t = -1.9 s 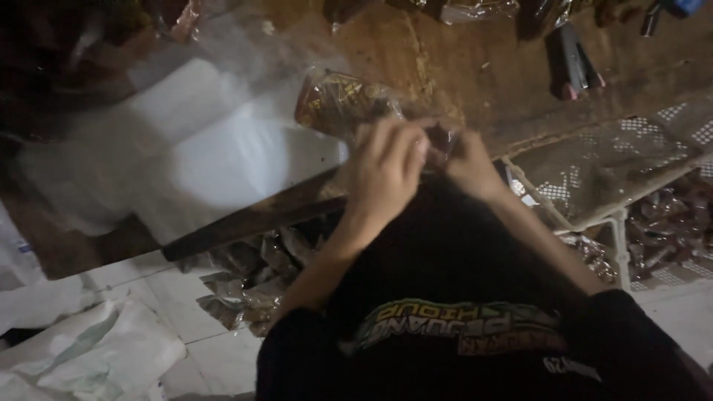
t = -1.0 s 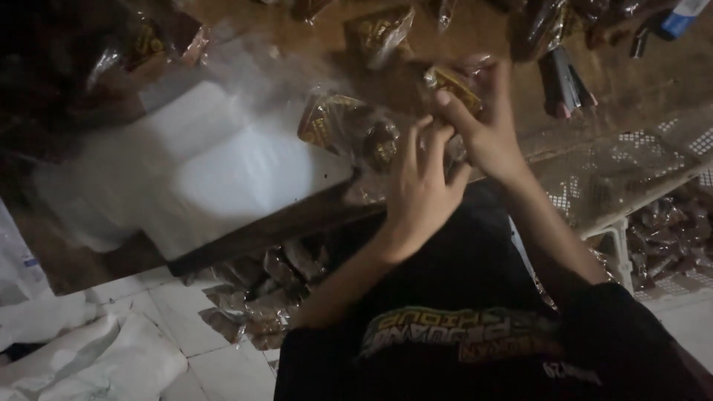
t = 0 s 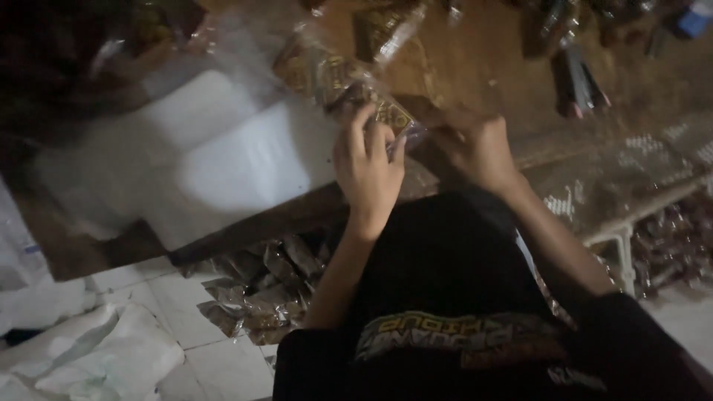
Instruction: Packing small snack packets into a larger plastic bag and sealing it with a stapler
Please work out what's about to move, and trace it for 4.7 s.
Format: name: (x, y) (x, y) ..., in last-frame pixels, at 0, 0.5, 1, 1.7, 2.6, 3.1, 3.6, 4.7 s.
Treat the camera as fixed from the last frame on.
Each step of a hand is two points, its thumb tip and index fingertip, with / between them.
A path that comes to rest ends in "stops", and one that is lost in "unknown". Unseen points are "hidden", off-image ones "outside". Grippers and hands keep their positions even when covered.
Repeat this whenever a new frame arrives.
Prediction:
clear plastic bag: (351, 95) (316, 77) (317, 69) (332, 89) (357, 102) (359, 114) (508, 111) (489, 162)
brown triangular snack packet: (384, 111) (326, 89) (333, 85) (332, 89) (363, 104) (367, 114) hidden hidden
brown triangular snack packet: (388, 33) (381, 18) (375, 108) (374, 126) (396, 119) (398, 129) hidden hidden
brown triangular snack packet: (551, 27) (544, 11) (473, 77) (473, 124) (444, 156) hidden hidden hidden
left hand: (399, 134)/(389, 135) (406, 43)/(387, 6) (425, 149)/(401, 109) (393, 153)/(385, 158) (439, 174)/(437, 166) (460, 177)/(448, 136) (483, 150)/(477, 93) (505, 143)/(494, 147)
right hand: (428, 132)/(429, 121) (529, 46)/(535, 8) (442, 102)/(481, 58) (462, 157)/(483, 95) (436, 149)/(431, 158) (487, 95)/(463, 115) (564, 101)/outside (521, 137)/(526, 78)

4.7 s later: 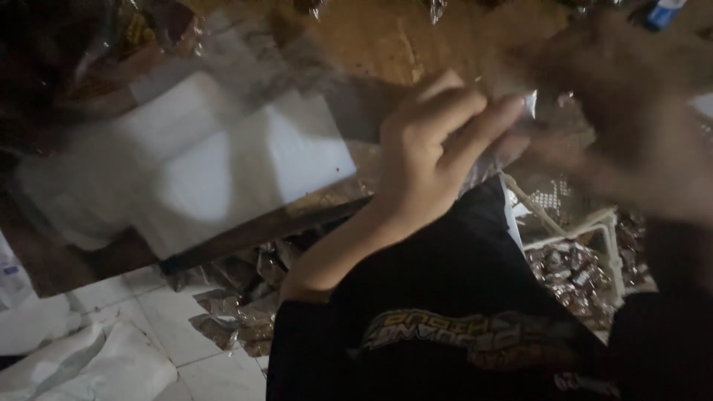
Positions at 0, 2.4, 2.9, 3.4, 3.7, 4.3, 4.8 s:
clear plastic bag: (496, 139) (283, 166) hidden hidden hidden hidden hidden
clear plastic bag: hidden hidden (277, 147) (278, 141) (292, 126) (333, 110) (337, 101)
metal stapler with pink tips: hidden (563, 56) (559, 81) stops
brown triangular snack packet: hidden hidden hidden hidden (470, 34) (475, 38) (478, 63)
left hand: (512, 118)/(500, 124) (334, 178)/(283, 135) (341, 140)/(313, 148) (336, 127)/(317, 140) (355, 114)/(332, 140) (412, 147)/(397, 145) (412, 143)/(396, 143)
right hand: (526, 114)/(529, 58) (553, 56)/(587, 44) unknown

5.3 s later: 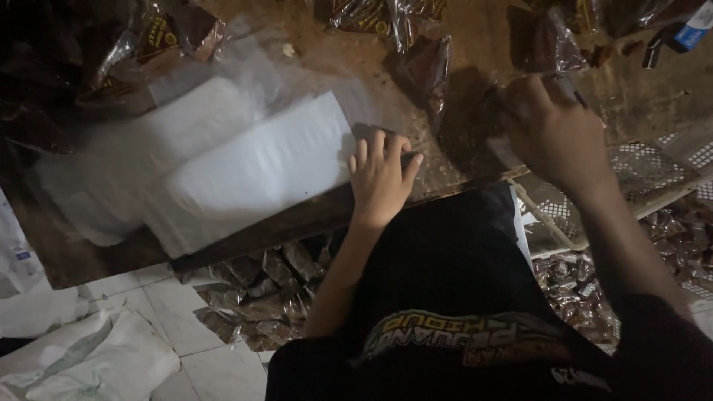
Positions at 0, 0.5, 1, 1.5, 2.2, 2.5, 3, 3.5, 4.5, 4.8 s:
clear plastic bag: (345, 114) (349, 114) (349, 111) (353, 107) (351, 108) (350, 118) (367, 126) (354, 131) (378, 129) (361, 113)
brown triangular snack packet: (496, 106) (493, 114) (496, 112) (488, 115) (462, 130) (444, 183) (411, 137) hidden hidden hidden
brown triangular snack packet: (427, 69) (427, 69) (427, 69) (427, 69) (427, 69) (427, 69) (427, 69) (440, 65) (394, 138) hidden
brown triangular snack packet: (551, 45) (551, 45) (551, 45) (551, 45) (551, 45) (551, 45) (551, 45) (562, 46) (438, 159) (410, 136)
left hand: (419, 156)/(403, 155) (422, 160)/(406, 157) (423, 161)/(407, 156) (413, 147)/(401, 149) (405, 165)/(394, 154) (400, 171)/(401, 163) (419, 183)/(422, 179) (444, 86)/(430, 51) (454, 189)/(434, 126) (418, 157)/(396, 107)
right hand: (512, 107)/(519, 92) (532, 90)/(515, 103) (522, 138)/(489, 123) (539, 122)/(544, 112) (433, 150)/(487, 87) (444, 192)/(438, 173) (425, 152)/(422, 150) (507, 73)/(551, 42) (432, 181)/(446, 146) (424, 148)/(428, 133)

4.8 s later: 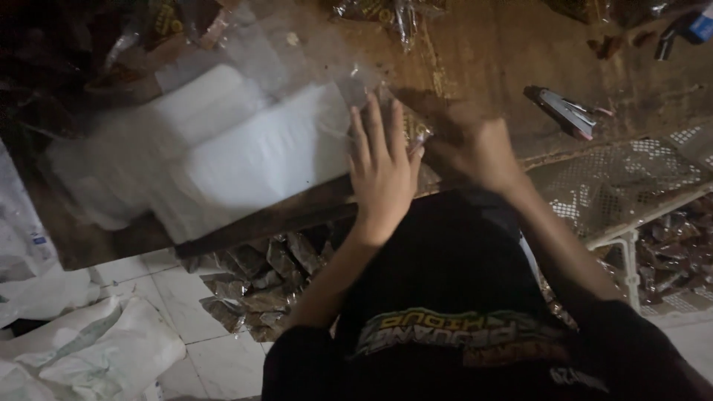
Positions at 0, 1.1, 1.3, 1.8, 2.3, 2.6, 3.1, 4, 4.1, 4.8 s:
clear plastic bag: (362, 106) (358, 94) (358, 94) (363, 104) (368, 109) (366, 109) (384, 120) (355, 81) (335, 79) (328, 55)
brown triangular snack packet: hidden (348, 91) (348, 91) (346, 95) (343, 102) (337, 96) (329, 88) (315, 74) (301, 56) (288, 26)
brown triangular snack packet: hidden hidden (499, 60) (485, 84) (427, 131) (397, 124) (399, 120) hidden hidden hidden
brown triangular snack packet: hidden hidden hidden (425, 33) (425, 33) (425, 33) (423, 27) (425, 100) (392, 112) (357, 79)
brown triangular snack packet: hidden hidden hidden (358, 20) (358, 20) (358, 20) (359, 9) (380, 86) (356, 88) hidden
left hand: (419, 150)/(396, 99) outside (475, 11)/outside (436, 128)/(429, 81) (411, 154)/(409, 145) (421, 155)/(417, 151) (371, 33)/outside (426, 133)/(406, 93) (400, 128)/(396, 109) (367, 114)/(372, 128)
right hand: (425, 141)/(430, 126) outside (497, 55)/(494, 29) (455, 102)/(506, 47) (424, 159)/(421, 131) (425, 148)/(414, 130) (400, 49)/(406, 14) (417, 106)/(431, 83) (408, 106)/(400, 89) (451, 38)/(461, 24)

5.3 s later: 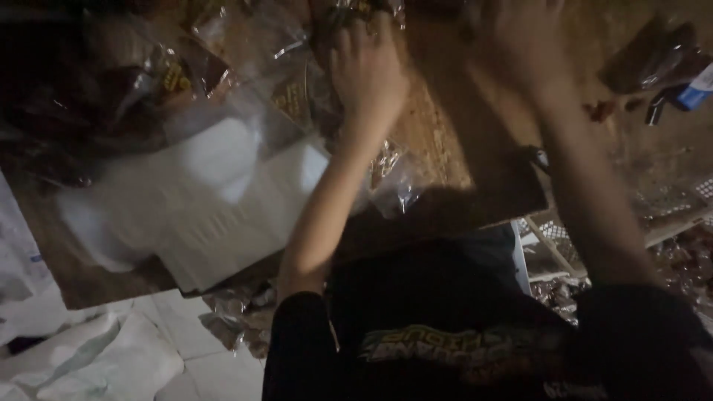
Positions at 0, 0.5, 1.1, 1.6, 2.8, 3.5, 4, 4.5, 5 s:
clear plastic bag: (340, 128) (340, 128) (342, 129) (371, 151) (380, 153) (504, 174) (526, 218) (504, 242) (482, 243)
brown triangular snack packet: (292, 95) (293, 96) (294, 98) (322, 131) (327, 126) hidden hidden hidden hidden
brown triangular snack packet: (365, 20) (393, 63) (384, 179) (409, 179) hidden hidden hidden hidden hidden
brown triangular snack packet: hidden (485, 120) (449, 199) (440, 190) hidden hidden hidden hidden hidden
left hand: (403, 62)/(388, 25) (410, 70)/(386, 22) (396, 207)/(392, 201) (441, 224)/(437, 220) (488, 251)/(498, 236) (496, 246)/(491, 181) (490, 252)/(489, 232) (473, 286)/(459, 253) (481, 290)/(464, 286)
right hand: (464, 54)/(483, 24) (449, 128)/(456, 104) (439, 214)/(449, 177) (452, 195)/(450, 186) (457, 217)/(457, 190) (708, 195)/outside (577, 253)/(588, 225) (531, 208)/(526, 231) (516, 253)/(516, 225)

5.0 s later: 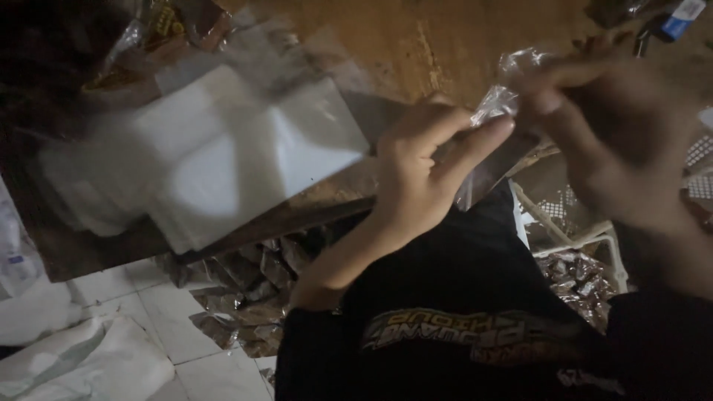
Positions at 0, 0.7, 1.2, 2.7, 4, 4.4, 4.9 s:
clear plastic bag: (496, 128) (534, 145) (537, 160) (514, 147) hidden hidden hidden
metal stapler with pink tips: (561, 90) (561, 90) (561, 90) hidden (437, 159) (423, 173) (437, 193)
left hand: (502, 139)/(482, 157) (529, 150)/(517, 156) (558, 138)/(537, 130) (544, 146)/(560, 113) (415, 156)/(403, 130) (421, 161)/(427, 169) (438, 189)/(434, 223)
right hand: (531, 120)/(530, 92) (568, 140)/(556, 130) (543, 135)/(530, 139) (652, 59)/(644, 50) (457, 184)/(465, 183) (594, 74)/(614, 62) (600, 51)/(620, 53)

